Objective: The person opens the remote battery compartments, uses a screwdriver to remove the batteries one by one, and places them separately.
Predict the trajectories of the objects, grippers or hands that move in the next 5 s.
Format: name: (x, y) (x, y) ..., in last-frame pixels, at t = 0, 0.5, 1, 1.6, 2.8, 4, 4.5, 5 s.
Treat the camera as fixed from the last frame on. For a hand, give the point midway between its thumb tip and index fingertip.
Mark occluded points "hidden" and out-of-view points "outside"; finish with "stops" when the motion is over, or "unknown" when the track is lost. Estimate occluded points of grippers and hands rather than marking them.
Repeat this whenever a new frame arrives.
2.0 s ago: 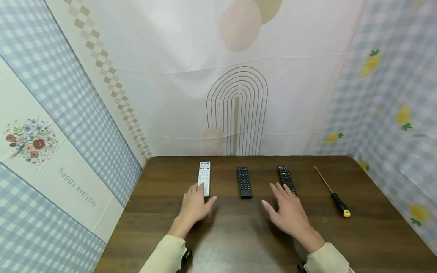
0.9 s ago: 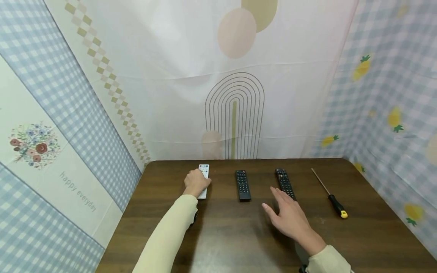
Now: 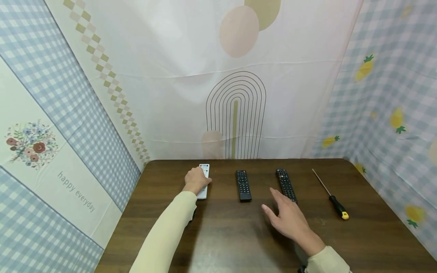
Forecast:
white remote control: (203, 181) (210, 178) (212, 176) (209, 179) (210, 181) (221, 189) stops
white battery cover: hidden hidden hidden (219, 188) (219, 191) (229, 201) stops
left hand: (207, 180) (211, 175) (216, 173) (211, 177) (212, 178) (223, 186) (227, 186) (227, 186)
right hand: (268, 196) (272, 197) (270, 201) (269, 201) (268, 202) (235, 195) (231, 196) (231, 198)

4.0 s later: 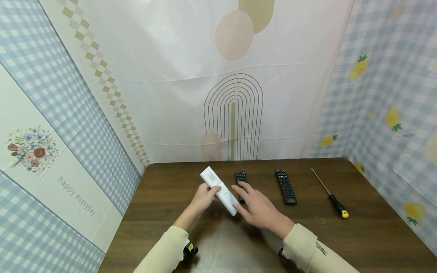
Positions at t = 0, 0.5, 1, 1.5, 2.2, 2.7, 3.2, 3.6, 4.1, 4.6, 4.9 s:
white remote control: (220, 190) (221, 190) (222, 191) (225, 194) (226, 194) (226, 195) (228, 195) (228, 194) (227, 193) (226, 189) (226, 189)
white battery cover: (229, 202) (231, 201) (231, 201) (232, 206) (233, 206) (234, 207) (236, 207) (237, 207) (235, 205) (234, 199) (234, 197)

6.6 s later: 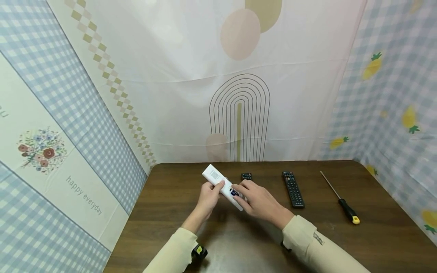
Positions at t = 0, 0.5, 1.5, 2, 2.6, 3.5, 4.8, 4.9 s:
white remote control: (224, 188) (223, 189) (215, 190) (211, 190) stops
left hand: (227, 181) (226, 182) (216, 184) (212, 183) (214, 182) (209, 182) (205, 185) (204, 186)
right hand: (234, 193) (239, 194) (242, 200) (242, 202) (243, 205) (242, 208) (240, 205) (238, 204)

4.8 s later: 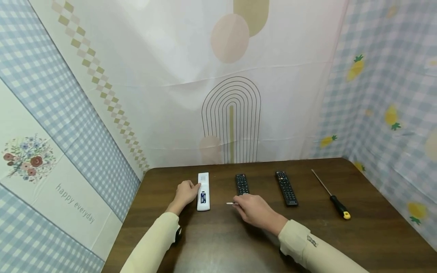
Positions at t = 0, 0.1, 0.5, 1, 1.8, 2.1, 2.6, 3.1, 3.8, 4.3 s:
white battery cover: (233, 203) (232, 202) (227, 202) (221, 201) (218, 199) stops
left hand: (199, 188) (199, 188) (198, 196) (196, 197) (195, 198) (196, 200) (197, 201) (196, 201) (198, 196) (223, 190)
right hand: (235, 206) (234, 205) (230, 204) (226, 209) (224, 208) (222, 207) (217, 204) (230, 200) (257, 202) (262, 206)

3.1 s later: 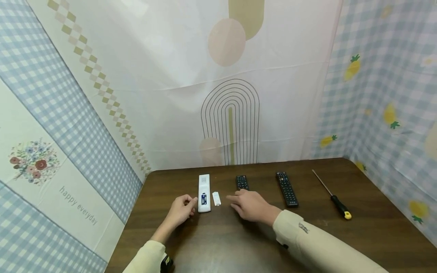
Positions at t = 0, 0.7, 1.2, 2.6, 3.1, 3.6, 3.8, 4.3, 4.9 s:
shorter black remote control: (243, 190) (243, 190) (243, 190) (240, 189) (237, 188) (225, 198) (225, 196) (230, 196) (232, 197)
left hand: (197, 202) (199, 197) (224, 191) (243, 186) (244, 181) (236, 189) stops
right hand: (231, 201) (257, 203) (262, 206) (264, 209) (264, 208) (265, 208) (265, 208) (265, 208) (270, 206)

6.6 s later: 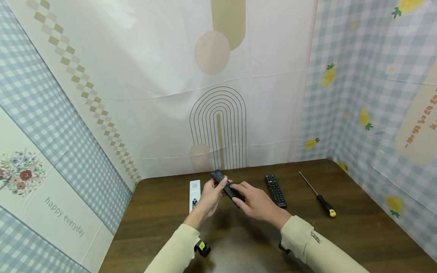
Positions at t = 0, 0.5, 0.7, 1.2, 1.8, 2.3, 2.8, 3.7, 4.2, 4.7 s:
shorter black remote control: (227, 190) (230, 194) (229, 197) (229, 197) (229, 195) (230, 196) (229, 197) (229, 197) (228, 196) (219, 197)
black battery cover: (235, 198) (236, 204) (234, 206) (233, 207) (233, 206) (234, 207) (233, 206) (237, 200) (239, 198) (253, 199)
left hand: (228, 177) (233, 181) (232, 182) (232, 182) (232, 181) (233, 182) (233, 183) (231, 183) (229, 181) (220, 182)
right hand: (233, 193) (233, 193) (232, 194) (229, 193) (230, 192) (231, 193) (231, 193) (234, 196) (234, 194) (248, 193)

